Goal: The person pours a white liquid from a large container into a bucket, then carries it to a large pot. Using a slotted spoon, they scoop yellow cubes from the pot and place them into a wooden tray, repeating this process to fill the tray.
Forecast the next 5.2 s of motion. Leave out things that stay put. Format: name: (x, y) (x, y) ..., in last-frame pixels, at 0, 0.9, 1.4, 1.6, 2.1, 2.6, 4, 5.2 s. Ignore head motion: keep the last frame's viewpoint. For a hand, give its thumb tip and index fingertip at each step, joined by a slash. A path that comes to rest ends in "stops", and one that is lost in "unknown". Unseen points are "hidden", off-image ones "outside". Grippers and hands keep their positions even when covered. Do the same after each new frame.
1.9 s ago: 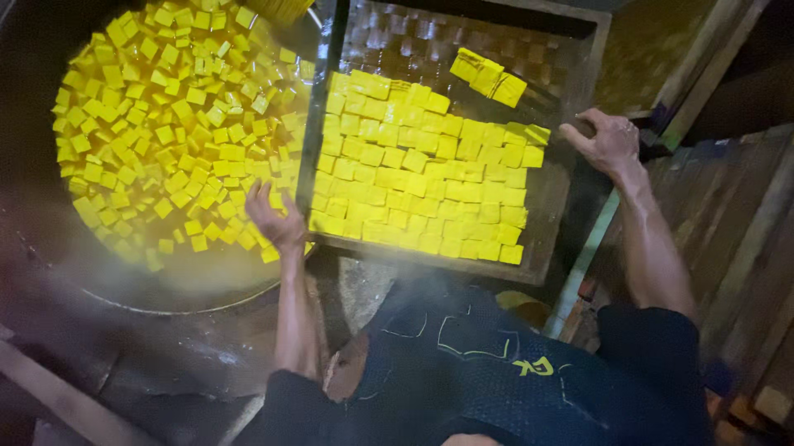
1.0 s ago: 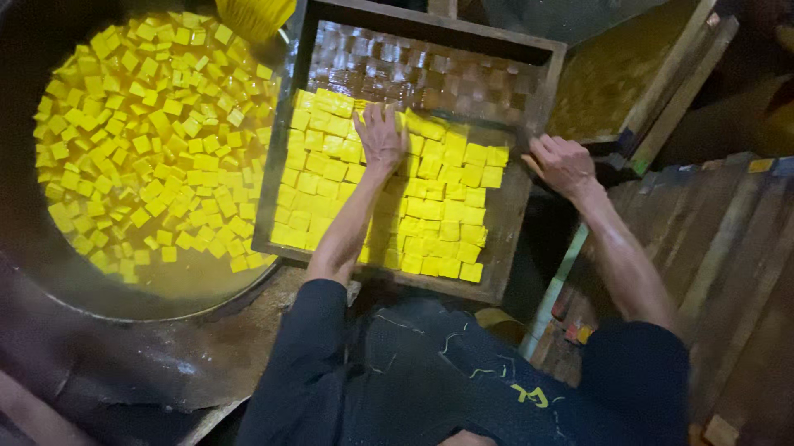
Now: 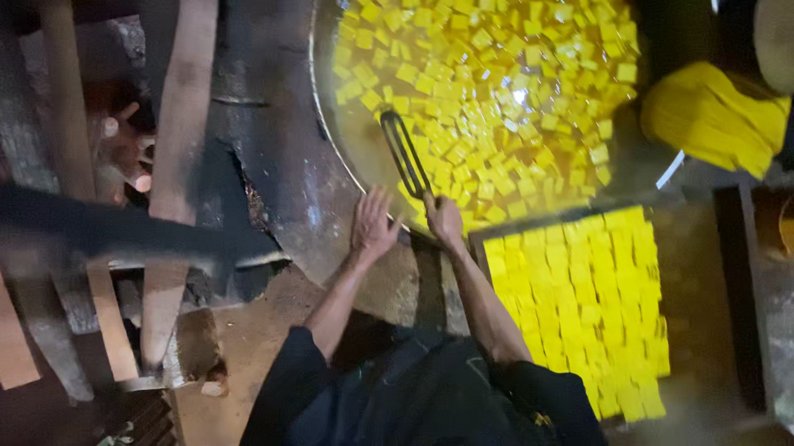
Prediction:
black slotted spatula: (407, 159) (496, 168) (660, 443) outside outside outside (384, 151) (415, 147)
scoop of yellow tofu cubes: hidden (490, 130) (671, 408) (653, 404) (647, 404) (658, 411) hidden hidden
left hand: (406, 210)/(389, 182) (400, 223)/(394, 201) (495, 236)/(496, 219) (602, 308)/(615, 298) (642, 413)/(666, 404) (664, 427)/(678, 431) (405, 235)/(395, 212) (406, 238)/(397, 216)
right hand: (421, 183)/(427, 202) (510, 231)/(512, 232) outside outside outside outside (385, 160)/(399, 167) (413, 151)/(421, 166)

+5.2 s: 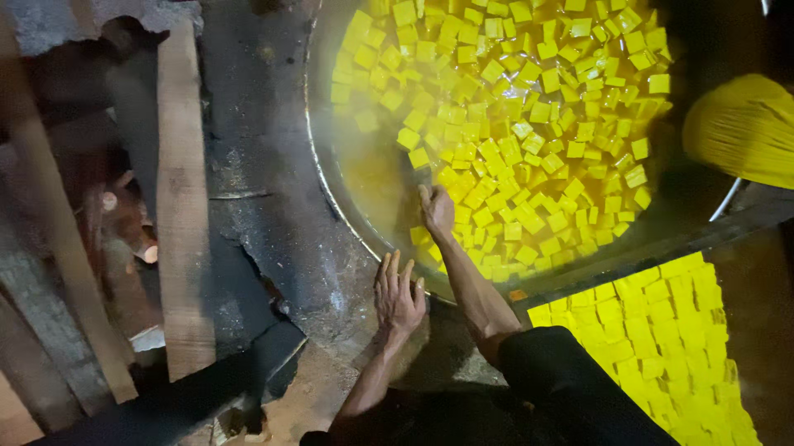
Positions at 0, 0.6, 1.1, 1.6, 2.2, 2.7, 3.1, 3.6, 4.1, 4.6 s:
black slotted spatula: (417, 171) (436, 177) (438, 132) (440, 197) (460, 142) (709, 321) (720, 319) (709, 369) (735, 270) (407, 209)
scoop of yellow tofu cubes: (414, 149) (438, 157) (437, 109) (438, 187) (461, 128) (742, 310) (719, 299) (709, 298) hidden hidden
left hand: (423, 275)/(410, 253) (422, 276)/(409, 255) (422, 274)/(408, 251) (418, 274)/(406, 254) (405, 268)/(396, 249) (450, 246)/(447, 222) (648, 249)/(670, 236) (692, 271)/(707, 254) (413, 268)/(404, 246) (411, 252)/(397, 229)
right hand: (416, 177)/(427, 189) (439, 186)/(449, 195) (443, 175)/(451, 177) (443, 212)/(461, 218) (489, 208)/(486, 208) (708, 359)/(718, 360) (713, 356)/(734, 357) (693, 414)/(712, 421) (683, 342)/(697, 340) (424, 232)/(440, 237)

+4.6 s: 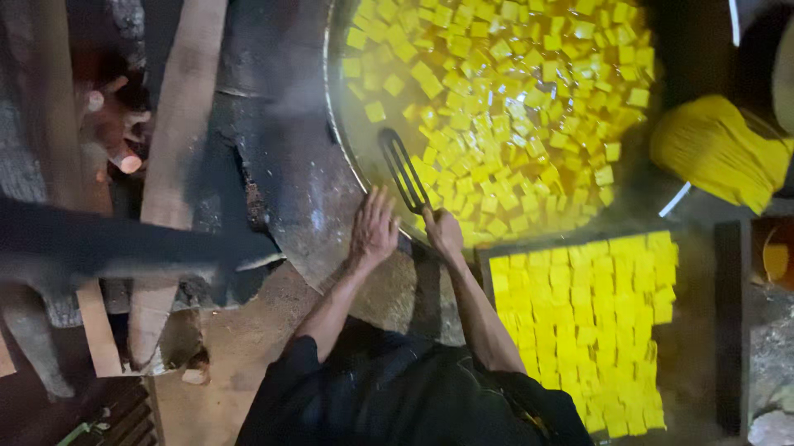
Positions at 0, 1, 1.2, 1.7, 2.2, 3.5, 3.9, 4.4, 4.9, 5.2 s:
black slotted spatula: (406, 173) (442, 140) (443, 142) (428, 59) (589, 250) (701, 398) (432, 173) (427, 143) (473, 146) (600, 318)
scoop of yellow tofu cubes: hidden (444, 142) (442, 132) (426, 40) (593, 231) hidden hidden hidden hidden hidden
scoop of yellow tofu cubes: hidden hidden hidden hidden hidden hidden hidden hidden (480, 107) (626, 290)
left hand: (402, 211)/(393, 188) (407, 221)/(396, 195) (407, 221)/(395, 196) (400, 220)/(391, 195) (391, 226)/(382, 204) (451, 238)/(448, 221) (395, 221)/(384, 200) (398, 228)/(387, 208) (391, 229)/(386, 213) (387, 238)/(384, 220)
right hand: (417, 197)/(429, 208) (437, 169)/(449, 181) (440, 159)/(453, 173) (437, 104)/(440, 114) (579, 311)/(583, 310) (657, 425)/(666, 429) (449, 212)/(442, 228) (424, 158)/(440, 164) (474, 211)/(473, 210) (568, 373)/(570, 369)

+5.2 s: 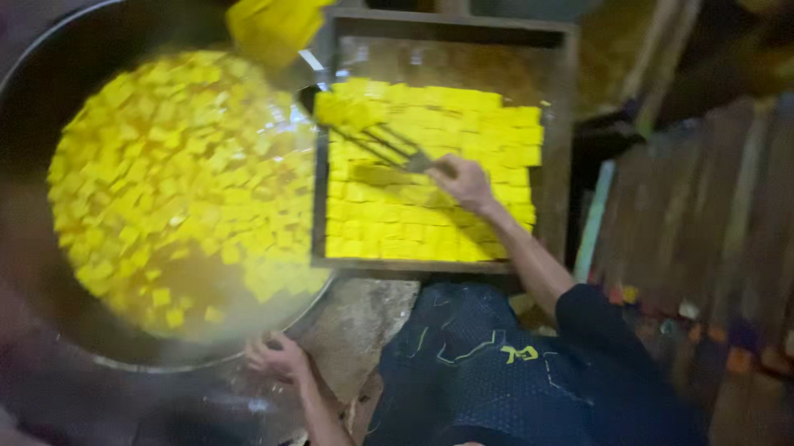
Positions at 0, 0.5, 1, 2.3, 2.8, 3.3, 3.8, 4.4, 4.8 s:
black slotted spatula: (377, 136) (582, 97) (632, 184) (226, 234) (251, 283) (196, 295) (229, 266) (183, 255) (240, 253)
scoop of yellow tofu cubes: (347, 111) (520, 92) (519, 97) hidden hidden hidden hidden hidden hidden
scoop of yellow tofu cubes: hidden hidden hidden hidden hidden hidden (227, 266) (154, 250) (227, 249)
left hand: (266, 322)/(249, 321) (411, 128)/(397, 107) (537, 117)/(548, 77) (268, 297)/(258, 294) (267, 302)/(257, 298) (274, 304)/(258, 301) (280, 299)/(265, 299) stops
right hand: (428, 175)/(434, 167) (604, 139)/(622, 137) (634, 218)/(646, 221) (287, 236)/(305, 239) (263, 285)/(272, 274) (213, 301)/(225, 287) (252, 274)/(271, 261) (210, 265)/(227, 256) (254, 265)/(270, 257)

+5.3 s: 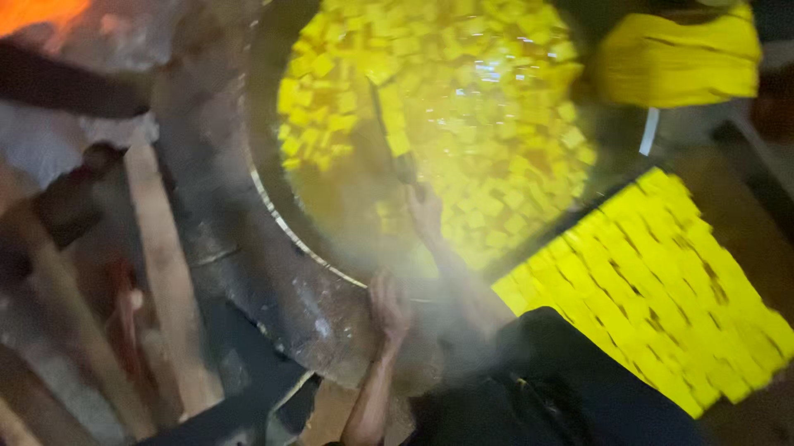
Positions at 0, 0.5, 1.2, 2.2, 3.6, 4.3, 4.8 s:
black slotted spatula: (395, 134) (630, 181) (739, 227) (369, 210) (349, 151) (636, 189) (741, 206)
scoop of yellow tofu cubes: (390, 109) (636, 143) (701, 199) hidden hidden hidden hidden
scoop of yellow tofu cubes: hidden hidden hidden hidden (340, 135) (621, 163) (697, 176)
left hand: (406, 282)/(392, 268) (406, 280)/(396, 266) (671, 175)/(712, 143) (379, 271)/(355, 252) (392, 289)/(364, 271) (380, 278)/(360, 263) (581, 197)/(590, 172)
right hand: (404, 176)/(411, 172) (641, 249)/(643, 246) (732, 280)/(754, 280) (412, 250)/(419, 255) (356, 174)/(368, 180) (658, 255)/(663, 252) (744, 248)/(768, 247)

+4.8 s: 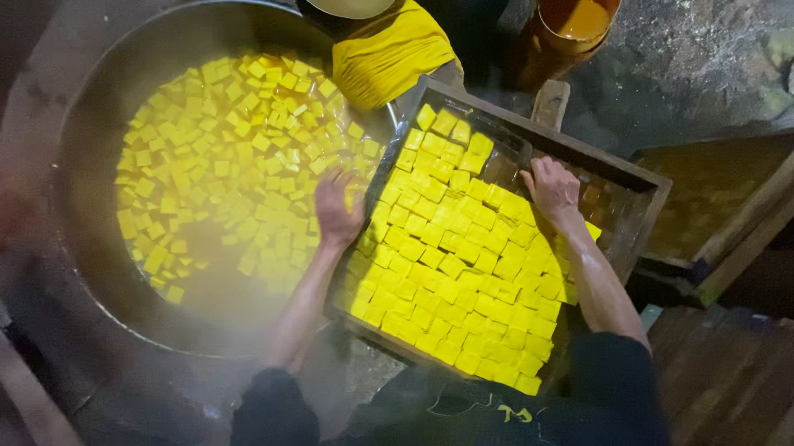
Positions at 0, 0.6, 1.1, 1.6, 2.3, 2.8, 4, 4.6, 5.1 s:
black slotted spatula: (496, 136) (507, 150) (208, 278) (221, 270) (248, 264) (233, 243) (456, 182) (556, 203) (656, 254)
scoop of yellow tofu cubes: hidden hidden hidden hidden (252, 263) (230, 236) (451, 175) (529, 193) (527, 186)
left hand: (359, 187)/(350, 167) (426, 150)/(432, 122) (246, 331)/(217, 326) (235, 329)/(205, 326) (246, 332)/(220, 329) (250, 331)/(222, 327) (244, 339)/(225, 339) (412, 230)/(402, 212) (562, 197)/(560, 174)
right hand: (517, 166)/(532, 158) (526, 179)/(538, 170) (250, 286)/(270, 298) (215, 272)/(235, 263) (271, 282)/(287, 278) (238, 258)/(257, 257) (490, 227)/(501, 221) (584, 236)/(600, 232) (653, 313)/(667, 312)

